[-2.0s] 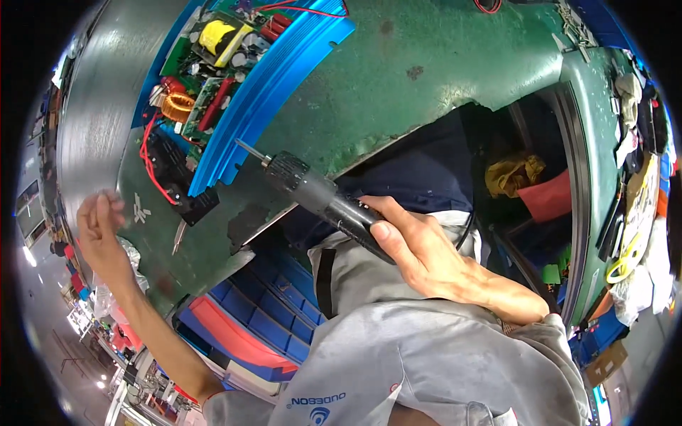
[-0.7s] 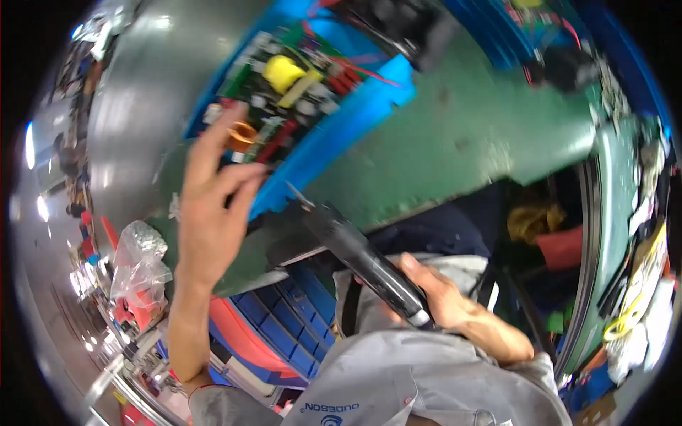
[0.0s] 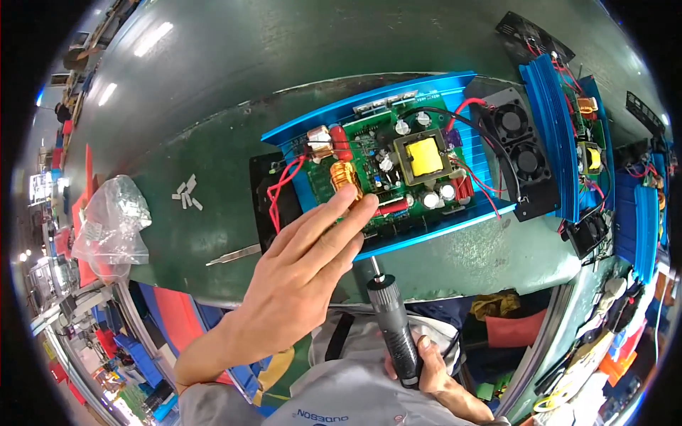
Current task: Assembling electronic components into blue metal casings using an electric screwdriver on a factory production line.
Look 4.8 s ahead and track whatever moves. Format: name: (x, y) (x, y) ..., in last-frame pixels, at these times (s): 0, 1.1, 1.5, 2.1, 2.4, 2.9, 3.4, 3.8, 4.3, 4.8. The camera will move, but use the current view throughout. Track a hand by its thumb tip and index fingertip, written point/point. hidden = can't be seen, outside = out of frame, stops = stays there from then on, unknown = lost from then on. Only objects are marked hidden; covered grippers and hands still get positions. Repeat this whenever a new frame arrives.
black electric screwdriver: (394, 325) (428, 300) (392, 304) (393, 307) (395, 306) (393, 307) (388, 307) (387, 306) (407, 318) (412, 320)
small grey strip: hidden hidden hidden hidden hidden (363, 209) (376, 216) (373, 208) hidden hidden
left hand: (338, 272)/(354, 241) (201, 197)/(196, 190) (184, 182)/(179, 172) (180, 184)/(178, 183) (183, 180)/(186, 169) (350, 214)/(352, 212) (357, 220)/(360, 211) (355, 210)/(357, 203) (363, 227)/(368, 219) (349, 256)/(367, 236)
right hand: (422, 336)/(380, 341) (451, 329)/(424, 320) (419, 337)/(407, 315) (422, 333)/(402, 311) (429, 327)/(393, 318) (437, 318)/(382, 325) (431, 323)/(380, 319) (426, 323)/(381, 317) (441, 329)/(394, 331) (457, 329)/(396, 331)

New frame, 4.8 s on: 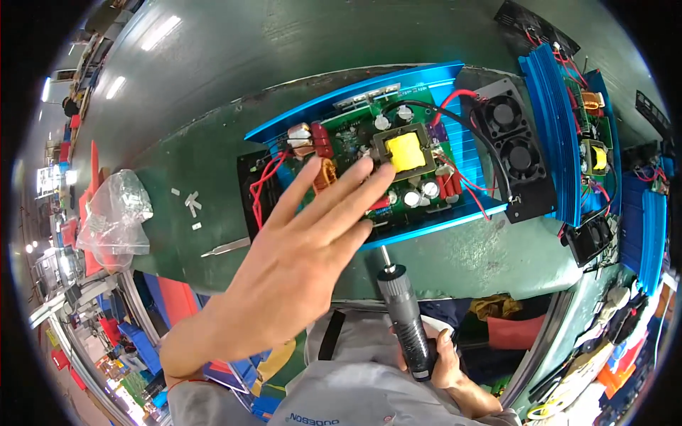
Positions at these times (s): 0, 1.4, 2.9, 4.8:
black electric screwdriver: (406, 319) (470, 301) (420, 298) (428, 322)
small grey strip: hidden (192, 200) (393, 202) hidden
left hand: (336, 252)/(355, 232) (189, 209)/(183, 198) (370, 203)/(385, 195) (431, 36)/(421, 14)
right hand: (450, 333)/(391, 329) (486, 324)/(456, 306) (444, 324)/(419, 306) (454, 336)/(415, 337)

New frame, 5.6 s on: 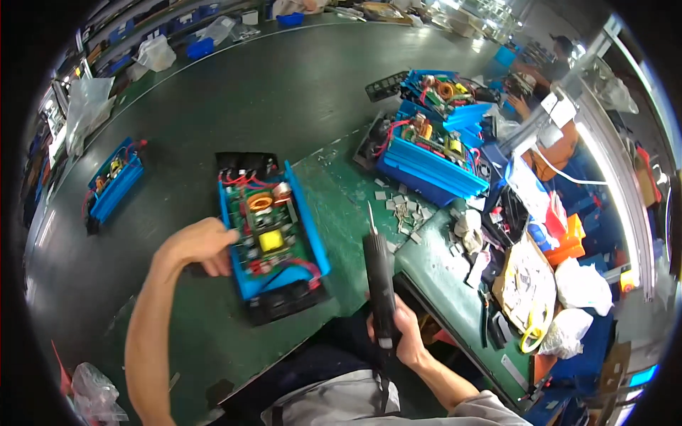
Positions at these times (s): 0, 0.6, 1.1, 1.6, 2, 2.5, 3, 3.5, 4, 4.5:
black electric screwdriver: (380, 288) (355, 203) stops
blue casing with circuit board: (269, 229) (230, 253) (251, 308) (239, 320) (223, 290) stops
black twin-fan panel: (288, 301) (190, 337) (176, 336) (163, 335) (166, 373) (153, 352) (163, 337) (164, 320) stops
black socket panel with red switch: (247, 163) (236, 182) (298, 248) (307, 247) (236, 225) (236, 225) (252, 251) (272, 231) (243, 217) (243, 217)
left hand: (229, 235)/(223, 260) (175, 258)/(176, 241) (181, 306)/(165, 281) (185, 350)/(159, 344) (185, 369)/(161, 369) (179, 360)/(155, 363) (177, 345)/(151, 335) (228, 371)/(214, 365) (237, 350)/(220, 348) (177, 390)/(168, 386)
right hand: (396, 311)/(365, 297) (336, 245)/(337, 219) (318, 274)/(317, 260) (319, 270)/(319, 250) (223, 298)/(200, 268) (185, 319)/(174, 317) (286, 287)/(272, 269) (315, 258)/(314, 240) (334, 275)/(337, 266) (159, 360)/(152, 358)

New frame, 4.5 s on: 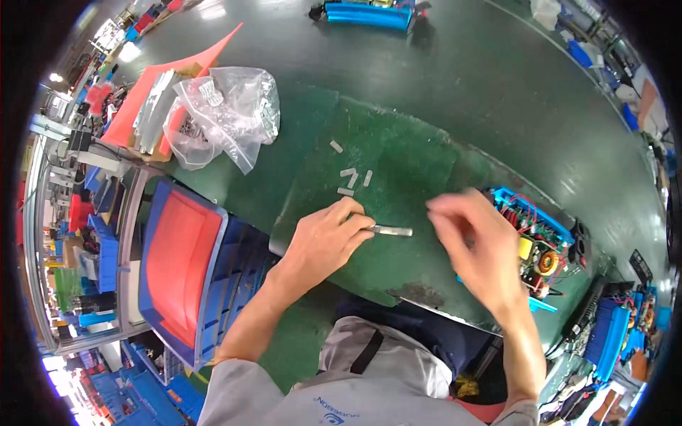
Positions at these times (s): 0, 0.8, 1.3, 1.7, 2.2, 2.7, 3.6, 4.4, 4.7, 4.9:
black electric screwdriver: (584, 314) (584, 314) (584, 314) (584, 314) (584, 314) (542, 347) (459, 340) (465, 358) (470, 369) (472, 372)
metal tweezers: (382, 229) (374, 222) (510, 271) (525, 293) (511, 272) (512, 270) (504, 259) (509, 300) stops
small grey strip: (336, 146) (447, 247) (506, 312) (517, 319) hidden hidden hidden hidden hidden hidden
left hand: (370, 237)/(369, 224) (382, 228)/(386, 220) (494, 280)/(497, 264) (510, 294)/(510, 281) (500, 272)/(502, 267) (504, 266)/(507, 263) (503, 259)/(507, 249) (498, 292)/(510, 288) (496, 295)/(514, 287) (494, 298)/(515, 288)
right hand: (443, 223)/(441, 213) (378, 161)/(382, 150) (511, 321)/(505, 309) (516, 324)/(518, 313) (565, 332)/(584, 327) (511, 370)/(515, 370) (433, 371)/(453, 351) (471, 382)/(440, 374) (485, 385)/(436, 383) (485, 384)/(434, 390)

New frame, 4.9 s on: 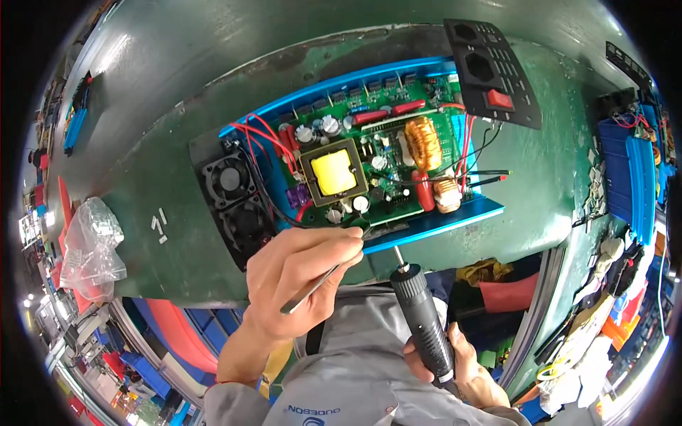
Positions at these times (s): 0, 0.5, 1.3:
black electric screwdriver: (422, 319) (416, 320) (399, 316)
black socket panel with red switch: (492, 72) (492, 72) (480, 79)
left hand: (350, 249)/(349, 236) (346, 251)/(347, 246) (300, 271)/(290, 256)
right hand: (456, 322)/(396, 346) (447, 339)/(387, 345) (415, 354)/(380, 340)

